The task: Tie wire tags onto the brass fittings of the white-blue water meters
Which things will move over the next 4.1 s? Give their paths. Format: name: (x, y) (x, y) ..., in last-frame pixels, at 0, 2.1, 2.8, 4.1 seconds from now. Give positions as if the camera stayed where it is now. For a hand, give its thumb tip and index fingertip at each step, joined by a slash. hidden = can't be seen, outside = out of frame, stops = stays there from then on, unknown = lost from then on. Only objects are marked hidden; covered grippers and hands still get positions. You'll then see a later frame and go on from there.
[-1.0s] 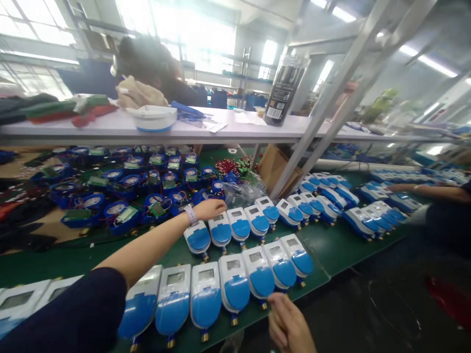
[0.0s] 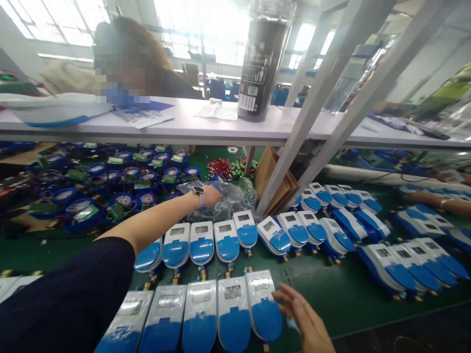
clear plastic bag: (221, 199) (224, 237) (191, 320) (240, 200)
left hand: (220, 202)/(216, 204) (182, 262)/(191, 246) outside outside
right hand: (296, 297)/(280, 287) (182, 257)/(193, 263) outside outside

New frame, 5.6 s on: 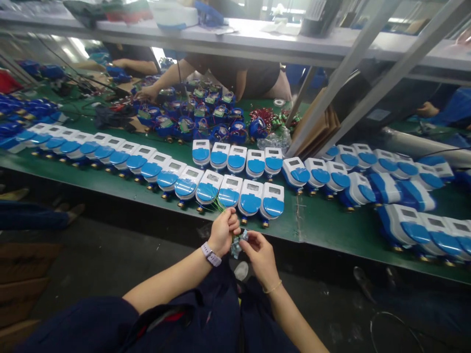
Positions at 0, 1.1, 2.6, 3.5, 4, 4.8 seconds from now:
bunch of green wire tags: (233, 231) (240, 237) (263, 238) (258, 236) (256, 233) (256, 241)
single wire tag with blue seal: hidden (261, 244) (274, 230) (282, 220) (271, 222) (284, 238)
left hand: (233, 207)/(234, 211) (236, 220)/(238, 224) (272, 226)/(271, 235) (263, 220)/(262, 220) (267, 220)/(266, 222) (270, 236)/(267, 241)
right hand: (244, 241)/(244, 234) (259, 247)/(254, 245) (275, 225)/(274, 229) (278, 218)/(280, 224) (270, 217)/(270, 222) (281, 242)/(279, 232)

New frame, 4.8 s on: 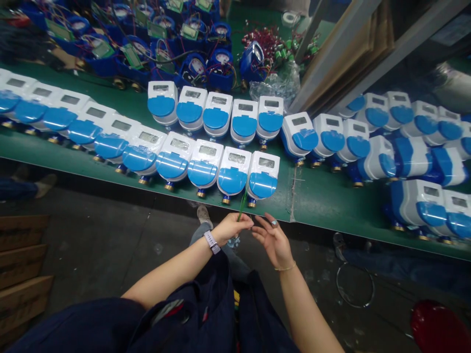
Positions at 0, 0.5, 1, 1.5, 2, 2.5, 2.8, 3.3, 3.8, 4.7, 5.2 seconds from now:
bunch of green wire tags: (237, 227) (240, 227) (243, 226) (243, 222) (244, 221) (237, 237) (237, 241) (235, 237) (233, 234) (243, 217) (248, 213)
single wire tag with blue seal: (272, 224) (278, 223) (270, 226) (258, 228) (257, 230) (252, 230) (251, 226) (253, 224) (252, 220) (254, 212) (256, 209)
left hand: (254, 223)/(251, 227) (258, 218)/(255, 223) (262, 215)/(259, 217) (261, 221)/(259, 222) (258, 223)/(257, 226) (255, 224)/(249, 227) (250, 221)/(241, 232) (254, 220)/(248, 231) (254, 218)/(249, 228) (255, 213)/(246, 219) (254, 212)/(251, 217)
right hand: (267, 229)/(267, 215) (276, 226)/(275, 218) (274, 228)/(271, 219) (258, 230)/(268, 227) (257, 231)/(262, 229) (254, 229)/(255, 225) (253, 233)/(255, 224) (256, 218)/(255, 231) (252, 218)/(255, 229) (257, 205)/(260, 220) (255, 204)/(260, 218)

